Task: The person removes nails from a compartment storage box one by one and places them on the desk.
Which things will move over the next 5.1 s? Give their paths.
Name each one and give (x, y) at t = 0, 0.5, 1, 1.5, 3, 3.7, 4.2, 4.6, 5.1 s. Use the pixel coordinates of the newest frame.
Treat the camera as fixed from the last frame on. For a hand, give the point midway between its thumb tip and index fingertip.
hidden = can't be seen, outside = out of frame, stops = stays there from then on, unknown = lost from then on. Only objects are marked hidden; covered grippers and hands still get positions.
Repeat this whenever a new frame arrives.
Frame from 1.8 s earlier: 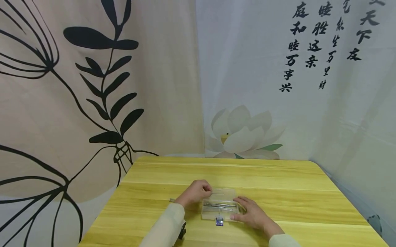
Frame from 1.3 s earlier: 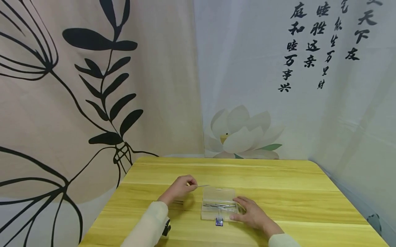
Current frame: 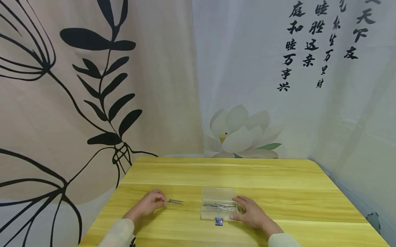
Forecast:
left hand: (163, 203) (165, 204) (166, 201) (170, 195) (216, 196) (219, 202) (218, 205) stops

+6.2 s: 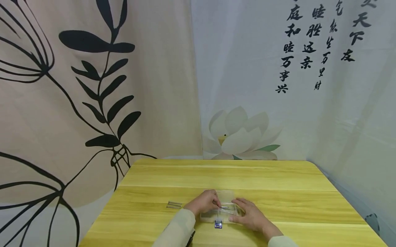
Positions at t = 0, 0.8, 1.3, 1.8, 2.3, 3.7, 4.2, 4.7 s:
silver metal nail: hidden (221, 205) (214, 199) (204, 196) (190, 198) (172, 210) (170, 220) (170, 220)
left hand: (216, 209) (214, 203) (206, 198) (194, 196) (182, 197) (165, 210) stops

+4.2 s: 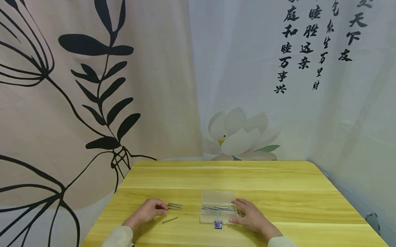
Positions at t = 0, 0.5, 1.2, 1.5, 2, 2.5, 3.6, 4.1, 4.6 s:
left hand: (164, 211) (165, 210) (173, 203) (182, 200) (198, 199) (211, 200) (215, 208) stops

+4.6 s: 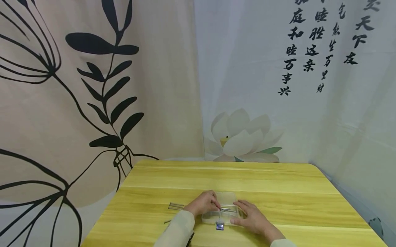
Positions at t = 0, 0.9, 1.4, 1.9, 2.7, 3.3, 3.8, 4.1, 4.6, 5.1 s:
silver metal nail: hidden hidden hidden (222, 209) (220, 204) (214, 197) (201, 196) (188, 197) (176, 205) (175, 210)
left hand: (216, 210) (216, 211) (216, 211) (213, 210) (213, 204) (206, 197) (193, 195) (181, 197) (170, 206) (169, 210)

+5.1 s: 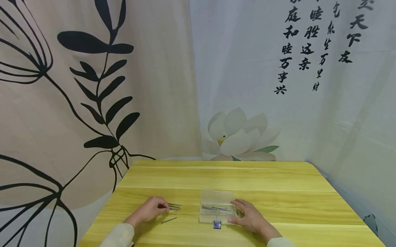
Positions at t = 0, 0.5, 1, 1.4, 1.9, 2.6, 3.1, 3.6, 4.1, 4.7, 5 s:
left hand: (166, 211) (166, 209) (170, 203) (183, 196) (205, 199) (211, 205) (214, 207) (214, 207) (214, 209) (219, 209) (220, 210)

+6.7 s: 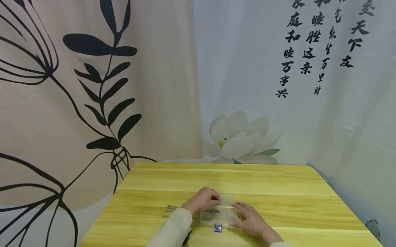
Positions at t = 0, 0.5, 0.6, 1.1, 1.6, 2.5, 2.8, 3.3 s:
silver metal nail: (224, 205) (220, 201) (218, 199) (202, 195) (184, 196) (175, 204) stops
left hand: (217, 204) (211, 200) (210, 199) (194, 195) (178, 195) (169, 202) stops

